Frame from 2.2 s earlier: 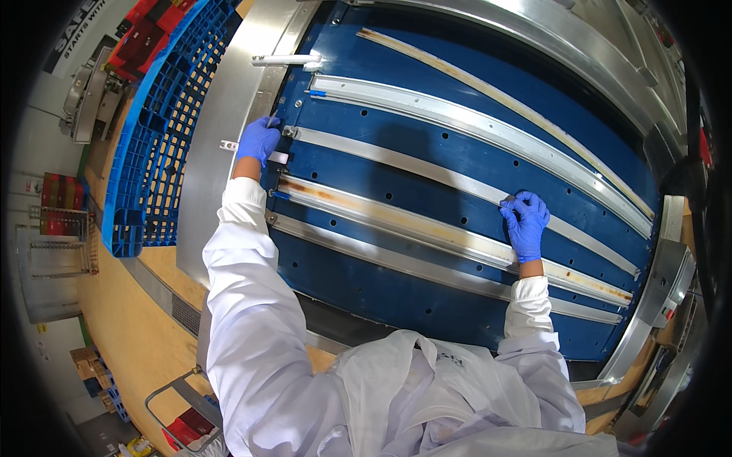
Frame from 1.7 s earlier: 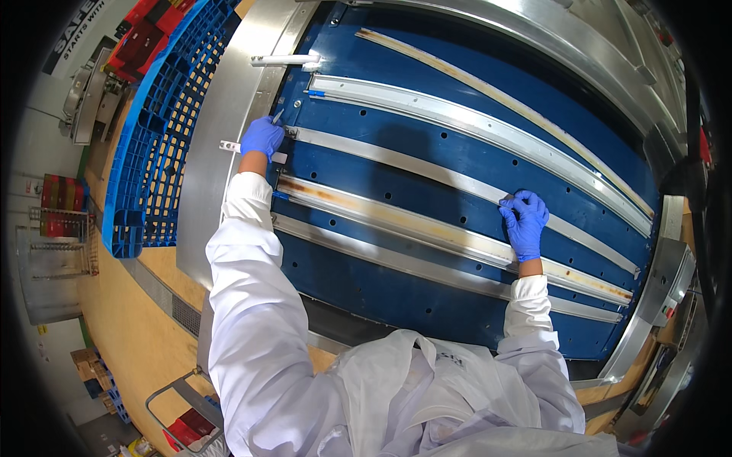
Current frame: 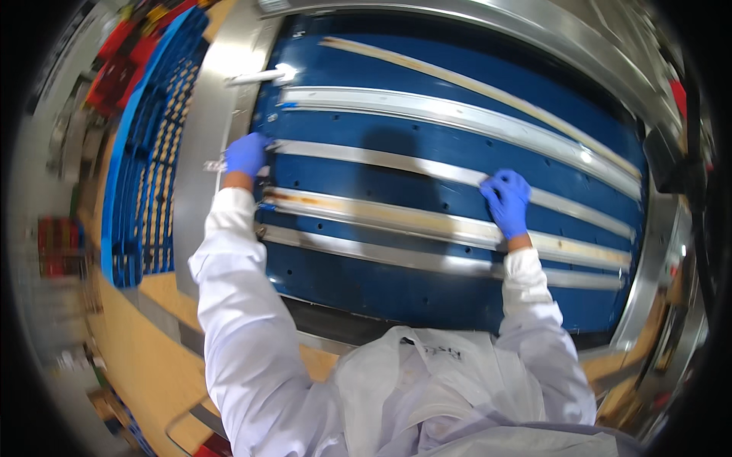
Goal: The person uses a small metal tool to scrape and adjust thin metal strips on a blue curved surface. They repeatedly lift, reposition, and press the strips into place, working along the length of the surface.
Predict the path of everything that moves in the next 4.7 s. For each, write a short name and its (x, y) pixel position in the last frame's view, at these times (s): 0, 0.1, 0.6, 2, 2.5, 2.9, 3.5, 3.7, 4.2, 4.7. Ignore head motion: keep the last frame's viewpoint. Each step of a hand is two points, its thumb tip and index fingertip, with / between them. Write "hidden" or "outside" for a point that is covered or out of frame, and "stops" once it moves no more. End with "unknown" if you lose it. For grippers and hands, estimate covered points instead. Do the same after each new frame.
small metal scissors: hidden hidden (429, 182) (577, 206) (586, 204) (610, 212) stops
thin flat silver metal strip: (452, 173) (471, 180) (529, 185) (556, 192) (555, 188) (558, 189) (555, 187) (551, 188) stops
left hand: (264, 145)/(266, 138) (273, 149)/(284, 130) (429, 185)/(439, 172) (577, 206)/(579, 202) (588, 209)/(586, 199) (612, 216)/(612, 209) stops
right hand: (483, 191)/(486, 187) (474, 194)/(478, 184) (596, 275)/(599, 273) (629, 224)/(638, 211) (622, 224)/(631, 217) (628, 221)/(628, 219) (627, 223)/(631, 216) (625, 221)/(630, 214) stops

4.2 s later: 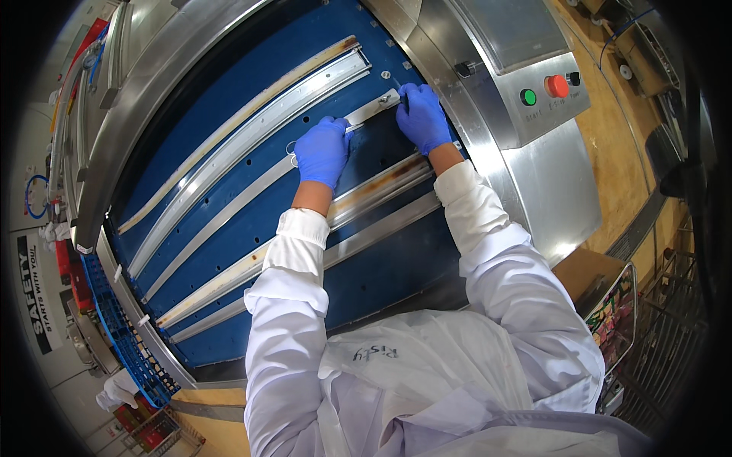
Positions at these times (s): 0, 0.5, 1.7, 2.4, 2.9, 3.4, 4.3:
small metal scissors: (341, 131) (343, 132) (302, 154) (307, 153) (219, 152) (243, 232) hidden
stained beige rubber strip: (213, 138) (213, 138) (213, 138) (213, 138) (243, 121) (270, 188) (273, 275)
thin flat silver metal strip: (262, 183) (263, 182) (267, 181) (262, 187) (244, 198) stops
left hand: (343, 134)/(345, 126) (344, 134)/(345, 127) (355, 132)/(349, 128) (358, 131)/(354, 125) (252, 108)/(235, 99) (281, 198)/(267, 198) (223, 299)/(234, 287)
right hand: (404, 104)/(401, 92) (399, 110)/(404, 84) (412, 106)/(401, 97) (392, 105)/(386, 93) (389, 108)/(379, 86) (304, 172)/(296, 155) (370, 265)/(357, 225)

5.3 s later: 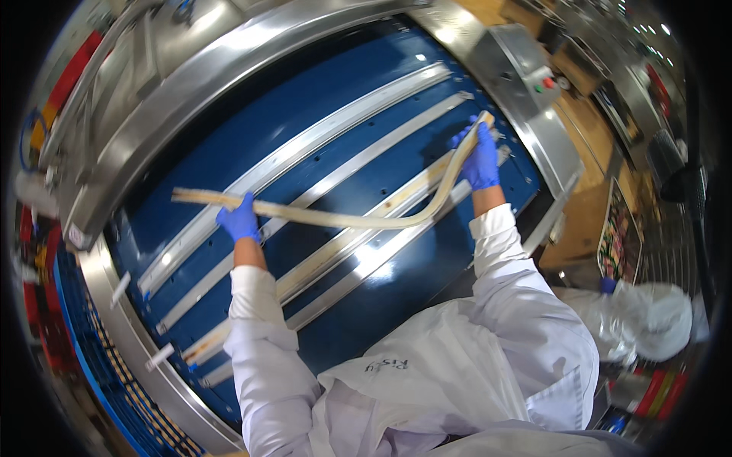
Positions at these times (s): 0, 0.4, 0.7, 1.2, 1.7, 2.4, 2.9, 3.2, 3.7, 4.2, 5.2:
small metal scissors: hidden (207, 259) (188, 280) (171, 276) hidden hidden hidden hidden hidden hidden hidden
stained beige rubber strip: (360, 222) (273, 139) (255, 180) (262, 179) (290, 153) (281, 161) (267, 170) (256, 177) (248, 185) (269, 177) (282, 162)
left hand: (250, 194)/(234, 200) (171, 234)/(176, 236) (158, 262)/(165, 266) (165, 264)/(163, 279) (226, 210)/(221, 197) (244, 193)/(239, 189) (233, 202)/(227, 189) (186, 243)/(167, 233) (163, 256)/(145, 255) (161, 274)/(146, 278) (152, 287)/(141, 292)
right hand: (484, 123)/(470, 119) (472, 55)/(465, 53) (384, 77)/(384, 85) (379, 84)/(393, 95) (358, 117)/(359, 94) (380, 101)/(378, 90) (390, 98)/(387, 87) (300, 153)/(291, 127) (257, 184)/(249, 162) (268, 181)/(262, 158) (393, 94)/(410, 66)

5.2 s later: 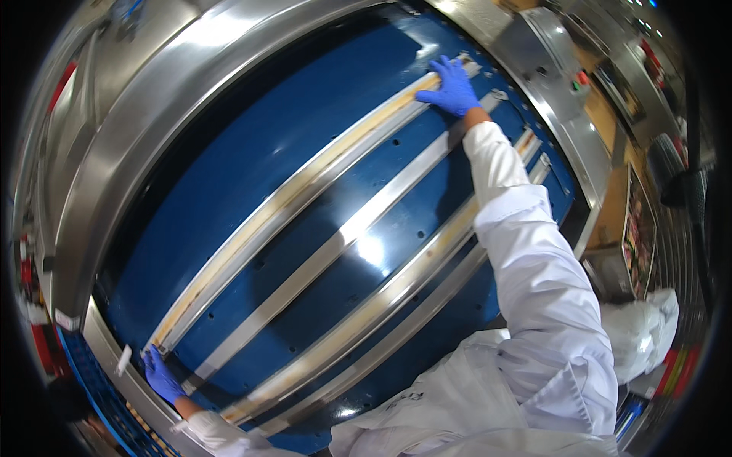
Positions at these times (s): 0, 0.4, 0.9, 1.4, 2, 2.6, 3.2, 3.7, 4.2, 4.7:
small metal scissors: hidden hidden hidden hidden (287, 415) outside (149, 365) (146, 347) stops
stained beige rubber strip: (286, 192) (270, 216) (275, 204) (299, 184) (271, 183) (271, 183) (261, 200) (250, 210) (247, 213) (244, 217)
left hand: (156, 345)/(146, 347) (147, 346)/(144, 356) (143, 329)/(139, 335) (143, 342)/(139, 345) (224, 399)/(231, 377) outside/(219, 445) (150, 376)/(148, 365) (148, 357)/(146, 351) stops
right hand: (419, 96)/(435, 61) (458, 82)/(462, 57) (460, 83)/(467, 58) (421, 98)/(443, 62) (328, 375)/(297, 339) (256, 456)/(235, 441) (171, 347)/(148, 336) (165, 353)/(149, 341) stops

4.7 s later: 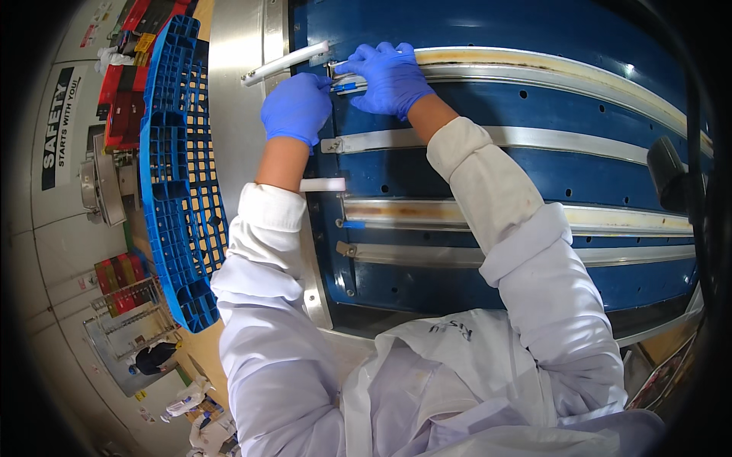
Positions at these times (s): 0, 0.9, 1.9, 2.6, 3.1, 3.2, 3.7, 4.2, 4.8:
small metal scissors: (331, 74) (353, 75) (368, 72) (375, 71) (392, 69) (390, 69) (355, 80) (408, 67) (423, 67)
left hand: (324, 89)/(323, 85) (342, 87)/(339, 85) (354, 83)/(351, 80) (363, 80)/(359, 78) (379, 78)/(375, 74) (378, 78)/(375, 75) (353, 81)/(349, 77) (395, 73)/(390, 70) (411, 72)/(404, 71)
right hand: (355, 96)/(345, 72) (388, 91)/(372, 62) (397, 90)/(385, 61) (399, 90)/(384, 58) (407, 93)/(392, 58) (419, 92)/(405, 56) (443, 87)/(430, 54) (452, 86)/(441, 51) (449, 89)/(438, 53)

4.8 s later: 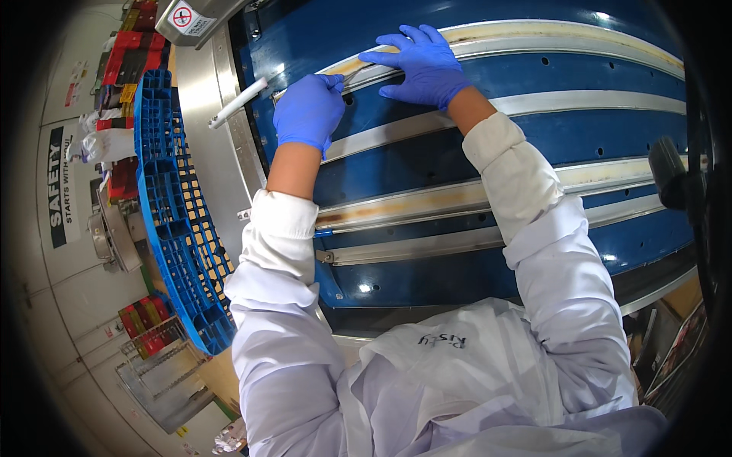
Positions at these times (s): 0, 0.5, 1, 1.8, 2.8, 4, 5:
small metal scissors: (351, 75) (365, 70) (376, 64) (397, 56) (418, 49) (423, 48) (401, 56)
stained beige rubber strip: (486, 31) (487, 29) (497, 28) (506, 28) (519, 25) (526, 27) (526, 28)
left hand: (339, 84)/(336, 84) (355, 76)/(352, 75) (366, 70)/(362, 68) (383, 61)/(382, 60) (404, 57)/(402, 55) (421, 52)/(413, 51) (394, 61)/(387, 58)
right hand: (384, 87)/(364, 57) (385, 89)/(364, 53) (428, 75)/(414, 28) (426, 77)/(412, 28) (472, 59)/(467, 7) unknown

